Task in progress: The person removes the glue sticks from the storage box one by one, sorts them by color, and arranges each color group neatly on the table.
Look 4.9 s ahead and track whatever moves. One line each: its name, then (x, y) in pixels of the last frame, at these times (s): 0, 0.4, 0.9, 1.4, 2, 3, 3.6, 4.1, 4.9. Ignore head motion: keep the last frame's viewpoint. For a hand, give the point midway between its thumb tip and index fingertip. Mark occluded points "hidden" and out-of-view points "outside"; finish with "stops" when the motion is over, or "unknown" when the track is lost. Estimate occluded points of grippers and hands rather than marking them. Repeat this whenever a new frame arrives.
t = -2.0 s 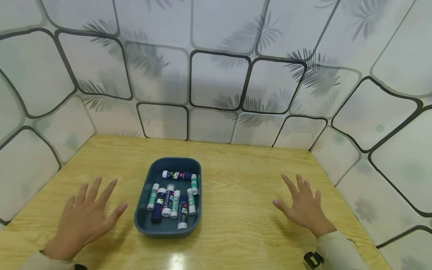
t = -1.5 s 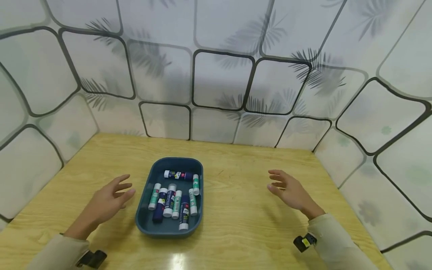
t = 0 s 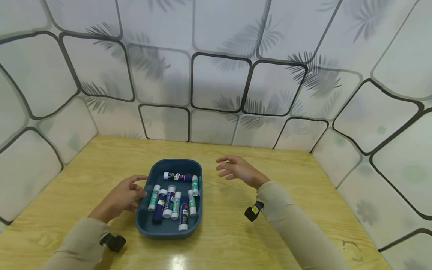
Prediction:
navy glue stick with white cap: (169, 202) (169, 202) (169, 202) (169, 202) (169, 202) (169, 202) (170, 203) (170, 202) (170, 193)
left hand: (147, 185) (146, 188) (146, 197) stops
right hand: (218, 162) (209, 162) (205, 160) (196, 161) (180, 166) (169, 178) (170, 187) (170, 188) (168, 180)

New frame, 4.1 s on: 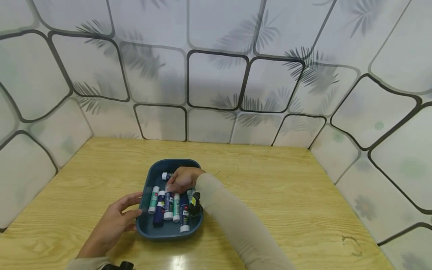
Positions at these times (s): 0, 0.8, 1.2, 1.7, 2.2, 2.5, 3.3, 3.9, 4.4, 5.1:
navy glue stick with white cap: (169, 203) (168, 194) (168, 189) (171, 179) (182, 171) (195, 166) (219, 168) (228, 173) (232, 178) (231, 179)
right hand: (168, 189) (166, 181) (166, 177) (170, 170) (181, 160) (194, 157) (218, 159) (227, 165) (232, 169) (230, 172)

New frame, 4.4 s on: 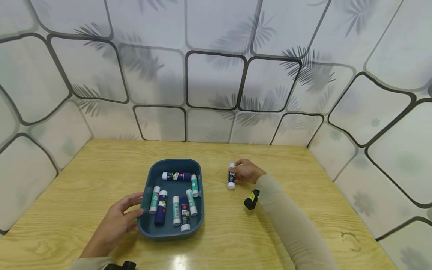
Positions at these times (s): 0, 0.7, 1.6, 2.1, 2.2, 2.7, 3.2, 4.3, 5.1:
navy glue stick with navy cap: (177, 176) (177, 176) (177, 176) (177, 176) (177, 176) (177, 176) (177, 176) (177, 176) (172, 185)
right hand: (231, 169) (230, 171) (230, 168) (230, 159) (229, 158) (215, 152) (196, 154) (169, 168) (169, 183)

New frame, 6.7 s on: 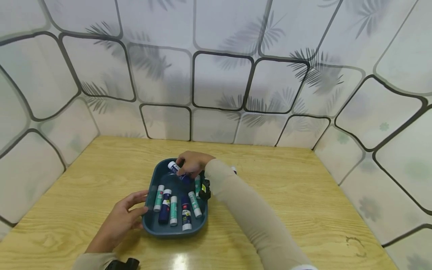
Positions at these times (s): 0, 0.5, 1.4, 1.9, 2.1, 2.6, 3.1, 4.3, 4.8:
navy glue stick with navy cap: (180, 172) (190, 166) (219, 164) (232, 166) (236, 167) (242, 171) (244, 176) stops
right hand: (177, 169) (185, 159) (215, 156) (229, 159) (234, 160) (241, 164) (243, 169) (241, 172) (241, 172)

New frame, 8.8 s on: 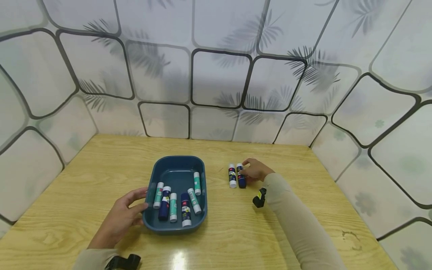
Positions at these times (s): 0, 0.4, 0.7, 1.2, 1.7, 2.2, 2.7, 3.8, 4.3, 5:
right hand: (240, 168) (240, 168) (240, 168) (243, 167) (239, 159) (226, 159) (214, 160) (189, 161) (178, 167) (170, 169)

